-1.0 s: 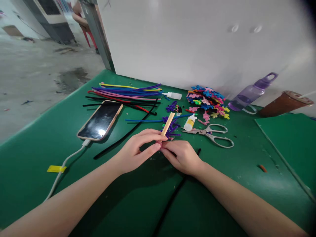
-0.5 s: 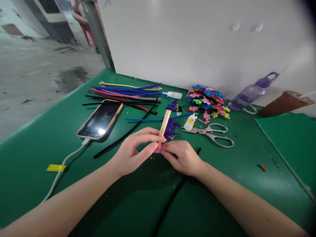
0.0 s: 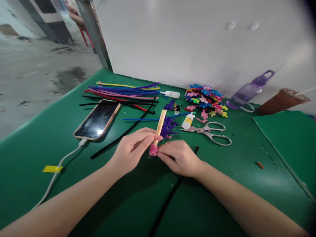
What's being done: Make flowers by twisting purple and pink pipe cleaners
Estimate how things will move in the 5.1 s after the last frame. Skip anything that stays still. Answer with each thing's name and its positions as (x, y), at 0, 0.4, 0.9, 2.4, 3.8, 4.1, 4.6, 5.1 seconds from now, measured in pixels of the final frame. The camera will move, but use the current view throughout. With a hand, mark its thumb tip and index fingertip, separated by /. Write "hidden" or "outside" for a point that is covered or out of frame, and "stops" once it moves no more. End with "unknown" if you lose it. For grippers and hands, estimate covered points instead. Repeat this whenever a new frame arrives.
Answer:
wooden stick: (160, 126) (145, 121) (141, 124) stops
coiled pink pipe cleaner: (153, 151) (157, 144) (157, 141) (160, 139) (156, 149) (157, 148) (158, 145) (160, 139)
left hand: (151, 138)/(161, 138) (144, 126)/(150, 127) (157, 147)/(160, 138) (157, 145)/(160, 141) (157, 143)/(156, 147) (158, 144)/(160, 143) (159, 143)/(158, 141) (158, 142)/(158, 142)
right hand: (158, 157)/(156, 159) (160, 150)/(157, 153) (160, 146)/(160, 152) (165, 138)/(163, 132) (164, 146)/(165, 142) (162, 144)/(170, 142) (163, 142)/(167, 139) (158, 151)/(160, 150)

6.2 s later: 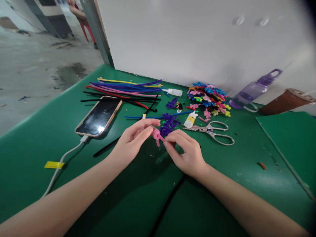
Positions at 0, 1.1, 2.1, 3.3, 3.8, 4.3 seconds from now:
coiled pink pipe cleaner: (157, 135) (161, 140) (161, 135) (162, 141) (158, 147) (160, 143)
left hand: (154, 130)/(159, 125) (165, 145)/(163, 140) (162, 139)/(160, 137) (156, 149)/(163, 149) (158, 132)/(158, 153) (163, 143)/(164, 141)
right hand: (168, 144)/(164, 145) (167, 138)/(167, 143) (171, 137)/(173, 144) (164, 141)/(164, 151) (168, 152)/(161, 151) (167, 145)/(163, 143)

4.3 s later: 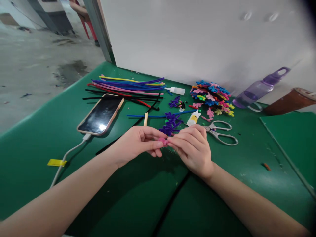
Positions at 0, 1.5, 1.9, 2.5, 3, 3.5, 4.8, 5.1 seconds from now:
coiled pink pipe cleaner: (163, 142) (165, 141) (163, 138) (162, 136) (164, 138) (165, 136) (161, 130) (156, 125)
left hand: (167, 143)/(167, 141) (165, 140)/(164, 138) (161, 140)/(162, 141) (163, 140)/(163, 130) (165, 137)/(164, 138) (160, 137)/(164, 137) (162, 130)/(160, 129) (155, 123)/(155, 122)
right hand: (170, 145)/(166, 143) (171, 147)/(166, 141) (170, 140)/(167, 142) (172, 138)/(170, 141) (174, 145)/(168, 140) (172, 137)/(169, 144) (223, 134)/(214, 126) (225, 135)/(218, 132)

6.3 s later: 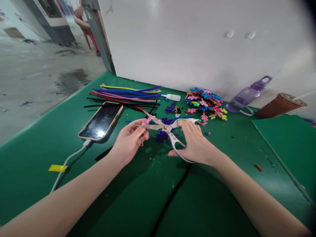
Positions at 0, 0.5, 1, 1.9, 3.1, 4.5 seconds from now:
coiled pink pipe cleaner: (146, 122) (153, 127) (154, 128) (154, 131) (156, 133) (158, 134)
silver scissors: (168, 129) (165, 132) (163, 134) (167, 135) stops
left hand: (148, 126)/(148, 122) (152, 130)/(153, 129) (154, 131)/(155, 132) (155, 135)/(155, 136) (156, 136)/(157, 137) (157, 136)/(159, 138)
right hand: (170, 153)/(175, 129) (167, 156)/(173, 131) (166, 161)/(171, 132) (179, 147)/(172, 137) (167, 150)/(175, 136) (166, 149)/(180, 145)

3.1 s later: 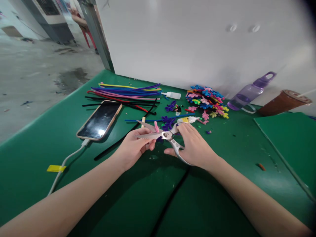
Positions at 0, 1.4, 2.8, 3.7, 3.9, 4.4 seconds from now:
coiled pink pipe cleaner: (156, 132) (158, 133) (149, 127) (155, 132) stops
silver scissors: (167, 136) (167, 136) (180, 121) (169, 133) stops
left hand: (156, 135)/(156, 137) (157, 135)/(158, 137) (153, 130)/(153, 128) (154, 135)/(156, 133) stops
right hand: (167, 149)/(175, 135) (166, 148)/(180, 144) (176, 134)/(185, 126) (167, 147)/(177, 133) (167, 148)/(177, 133) (170, 144)/(177, 134)

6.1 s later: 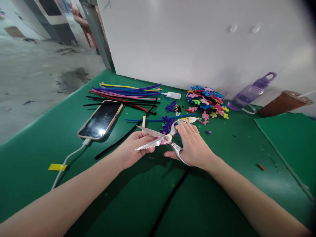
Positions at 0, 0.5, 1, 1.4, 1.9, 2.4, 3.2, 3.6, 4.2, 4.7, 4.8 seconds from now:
coiled pink pipe cleaner: (160, 139) (160, 137) (161, 137) (160, 137) (158, 139) (161, 135) (157, 135) (156, 134) (156, 134) (151, 130) (151, 130)
silver scissors: (167, 139) (168, 138) (168, 138) (168, 137) (167, 140) (169, 138) (169, 137) (178, 127) (184, 122) (172, 132) (172, 132)
left hand: (157, 136)/(161, 138) (157, 138)/(159, 139) (156, 138)/(159, 137) (157, 138)/(160, 138) (156, 136)/(160, 140) (156, 139)/(160, 138) (156, 136)/(161, 134) (154, 133)/(158, 134) (155, 133)/(158, 132) (155, 135)/(151, 131) (156, 136)/(152, 131)
right hand: (166, 151)/(175, 135) (169, 145)/(177, 137) (175, 142)/(178, 138) (168, 147)/(177, 136) (166, 150)/(175, 136) (172, 143)/(182, 140) (167, 147)/(178, 136) (174, 136)/(183, 130) (186, 128)/(193, 127) (172, 139)/(181, 131) (172, 140)/(181, 132)

